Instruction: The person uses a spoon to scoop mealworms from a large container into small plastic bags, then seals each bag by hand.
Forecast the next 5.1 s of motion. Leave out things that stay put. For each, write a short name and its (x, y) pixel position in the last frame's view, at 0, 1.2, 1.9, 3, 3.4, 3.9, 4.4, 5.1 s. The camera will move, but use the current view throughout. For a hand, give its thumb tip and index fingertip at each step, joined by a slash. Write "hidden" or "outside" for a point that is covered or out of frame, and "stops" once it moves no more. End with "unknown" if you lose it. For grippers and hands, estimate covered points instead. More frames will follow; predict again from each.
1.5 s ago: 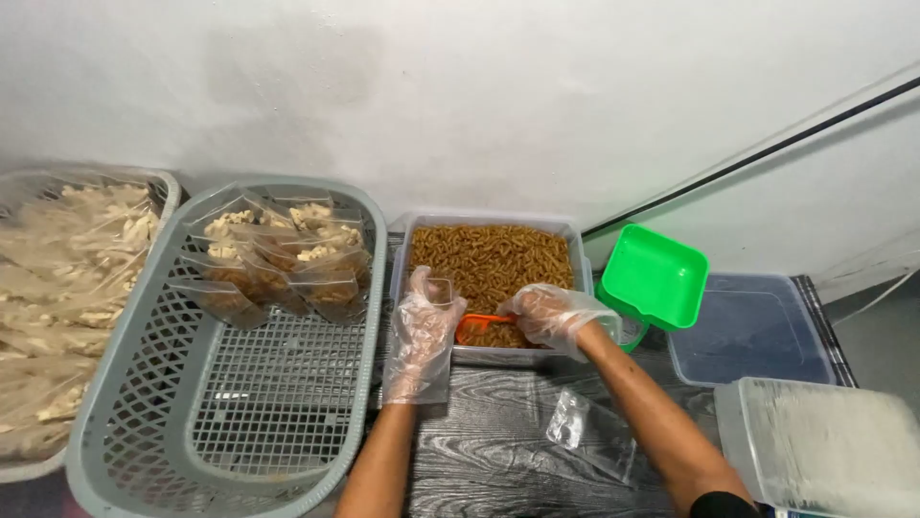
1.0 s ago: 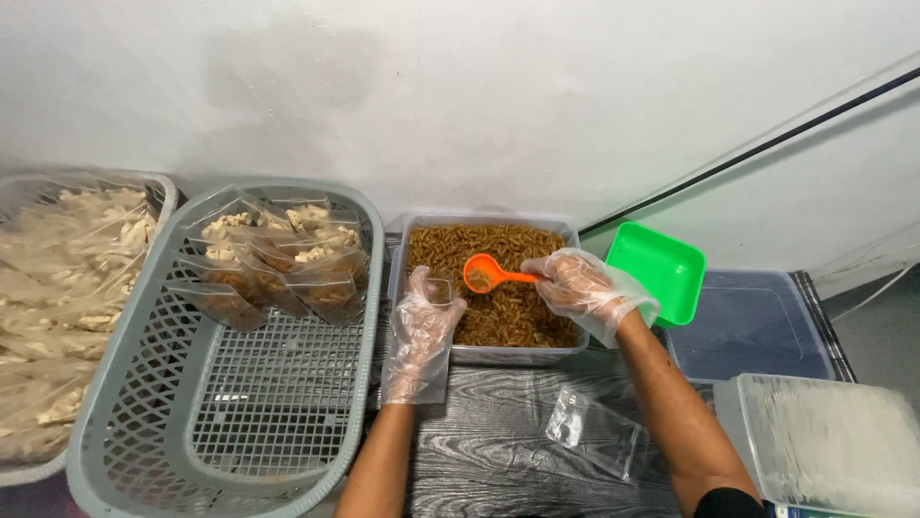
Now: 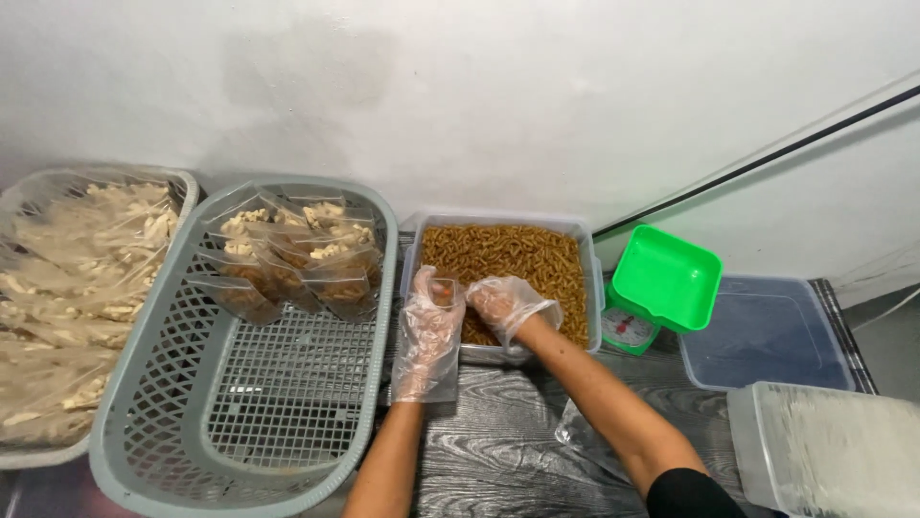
orange plastic spoon: hidden (499, 303) (482, 306) (457, 276) (486, 269) (472, 298) (504, 302) (468, 268)
right hand: (483, 299)/(479, 307) (513, 311)/(516, 304) (507, 309)/(506, 288) (480, 307)/(476, 296) (512, 277)/(510, 271) (497, 290)/(503, 280) (537, 287)/(546, 280) (502, 279)/(498, 273)

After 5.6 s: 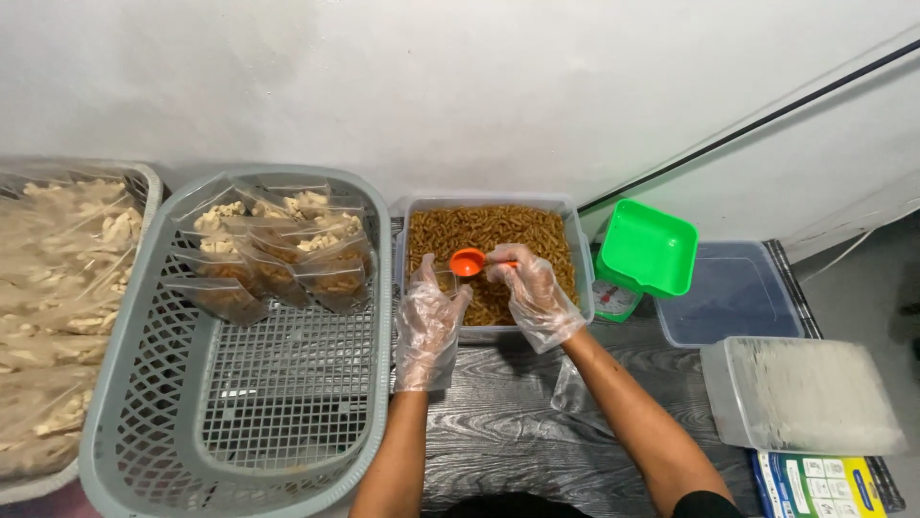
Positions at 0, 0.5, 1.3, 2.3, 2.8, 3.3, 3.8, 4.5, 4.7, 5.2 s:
orange plastic spoon: (479, 262) (465, 281) (500, 295) (483, 266) (483, 284) (507, 293) (523, 260) (504, 248) (505, 283) (506, 298)
left hand: (469, 288)/(430, 253) (469, 289)/(430, 252) (471, 298)/(438, 262) (475, 296)/(436, 261) (482, 284)/(437, 255) (474, 292)/(436, 256) (479, 296)/(442, 259) (471, 288)/(434, 255) (462, 274)/(426, 246) (470, 258)/(433, 238)
right hand: (498, 267)/(494, 258) (471, 278)/(471, 273) (519, 273)/(522, 270) (495, 289)/(488, 284) (469, 280)/(465, 278) (522, 278)/(519, 276) (551, 237)/(553, 233) (525, 252)/(521, 251) (523, 273)/(522, 266) (495, 297)/(500, 262)

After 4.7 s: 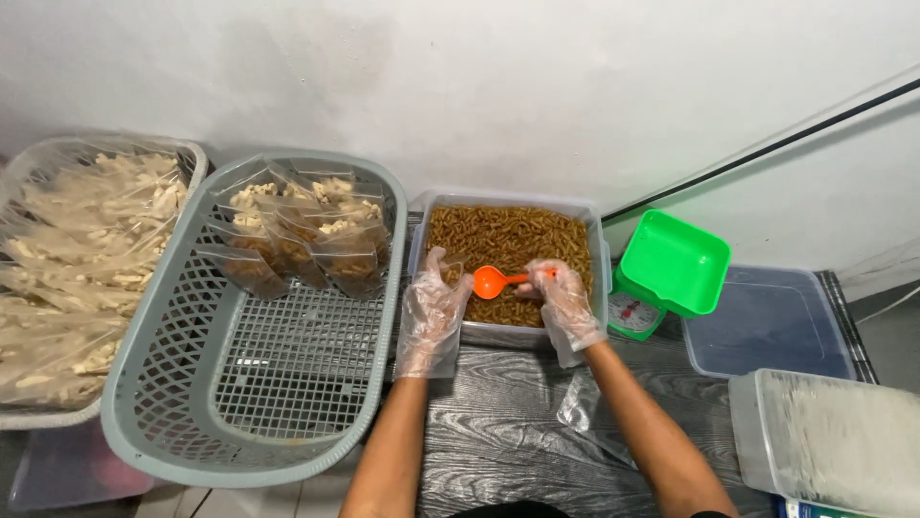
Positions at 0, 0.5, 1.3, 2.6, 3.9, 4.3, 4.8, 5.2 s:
orange plastic spoon: (507, 281) (502, 293) hidden (471, 297) stops
small clear zip bag of mealworms: (450, 275) (451, 263) (510, 270) (511, 254) (511, 257) (511, 264) (510, 294) (509, 305)
left hand: (467, 269)/(434, 237) (475, 252)/(442, 229) (516, 307)/(499, 274) (474, 267)/(475, 263) (470, 267)/(472, 274) (452, 297)/(468, 279) (475, 335)/(471, 306) (477, 328)/(482, 319)
right hand: (533, 275)/(532, 268) (499, 295)/(508, 260) (505, 272)/(525, 218) (544, 234)/(553, 243) (554, 234)/(556, 243) (550, 247)/(550, 254) (550, 272)/(550, 282) (548, 283)/(551, 294)

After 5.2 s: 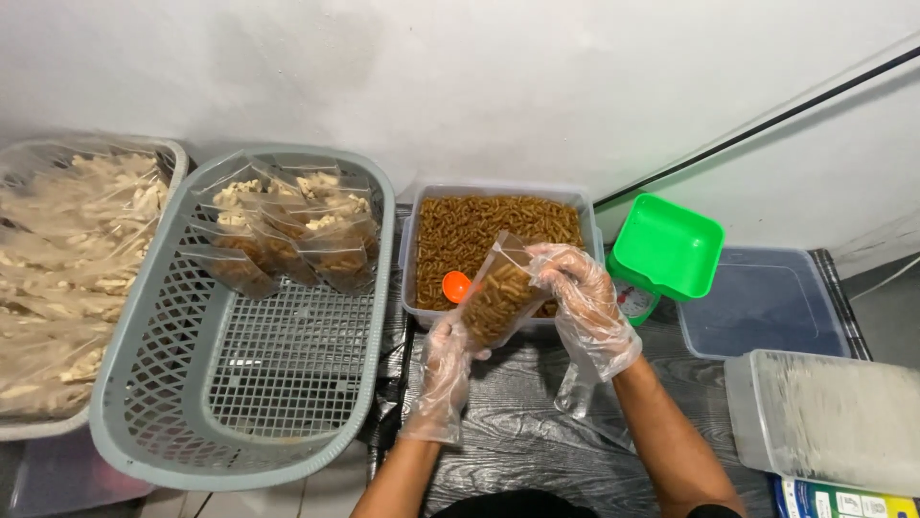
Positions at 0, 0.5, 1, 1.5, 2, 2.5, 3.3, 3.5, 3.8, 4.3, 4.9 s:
small clear zip bag of mealworms: (500, 294) (509, 287) (509, 291) (505, 295) (516, 285) (527, 266) (694, 215) (685, 220) (683, 219) (684, 221) (675, 224)
left hand: (469, 318)/(475, 308) (480, 298)/(485, 282) (489, 309)/(479, 282) (504, 315)/(485, 274) (543, 332)/(509, 261) (568, 290)/(530, 250) (681, 242)/(661, 217) (671, 243)/(659, 218) (671, 246)/(659, 209) (667, 240)/(658, 188) (654, 246)/(649, 188)
right hand: (538, 270)/(542, 281) (550, 250)/(552, 263) (549, 244)/(554, 256) (544, 268)/(546, 279) (539, 287)/(541, 292) (531, 283)/(537, 241) (696, 237)/(713, 216) (692, 241)/(703, 221) (688, 243)/(711, 212) (696, 237)/(719, 205) (700, 222)/(708, 217)

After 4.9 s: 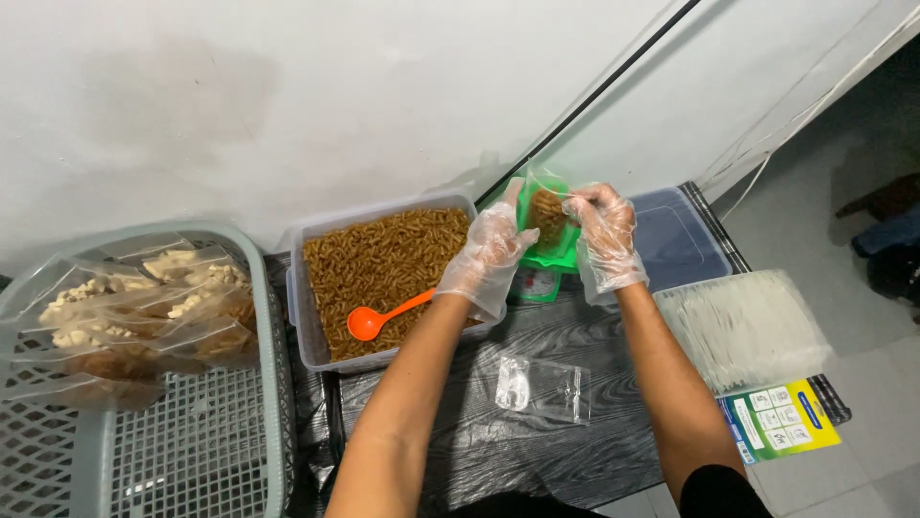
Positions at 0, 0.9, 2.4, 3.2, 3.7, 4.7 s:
small clear zip bag of mealworms: (546, 210) (555, 204) (530, 235) (530, 235) (530, 235) (520, 233)
left hand: (536, 234)/(516, 179) (565, 244)/(565, 197) (431, 311)/(429, 288) (428, 315)/(424, 300) (427, 317)/(421, 302) (434, 324)/(426, 300)
right hand: (568, 201)/(574, 195) (572, 197)/(575, 177) (518, 369)/(512, 364) (504, 416)/(502, 414) (554, 289)/(564, 265) (557, 199)/(567, 212)

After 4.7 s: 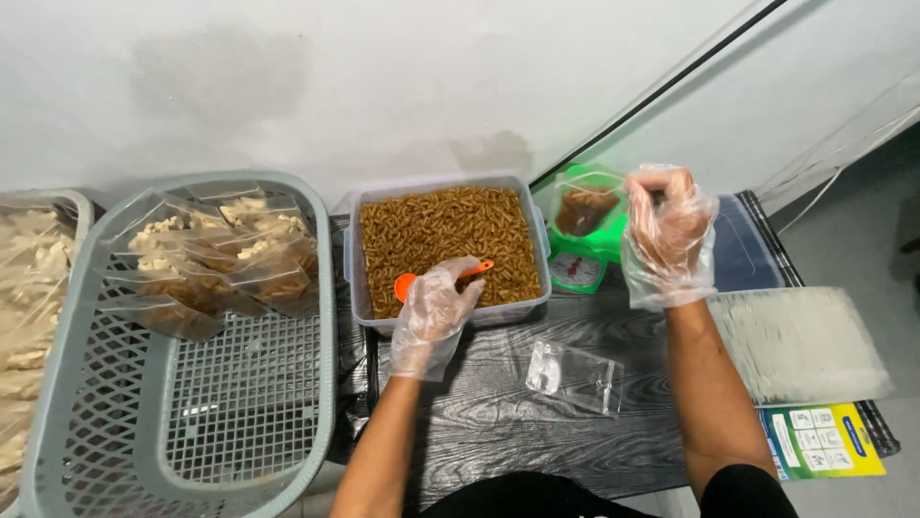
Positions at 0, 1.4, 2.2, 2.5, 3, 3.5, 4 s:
small clear zip bag of mealworms: (586, 203) (461, 355) (460, 355) (458, 354) (449, 359) (453, 360) (452, 372)
left hand: (485, 288)/(480, 265) (456, 354)/(440, 352) (457, 357)/(446, 360) (447, 350)/(439, 344) (443, 345)/(447, 354) (444, 355)/(445, 357) (440, 369)/(438, 366)
right hand: (627, 174)/(636, 188) (483, 348)/(485, 351) (475, 351)/(482, 357) (469, 352)/(479, 360) (452, 378)/(446, 358) (467, 349)/(449, 327) (466, 361)/(471, 366)

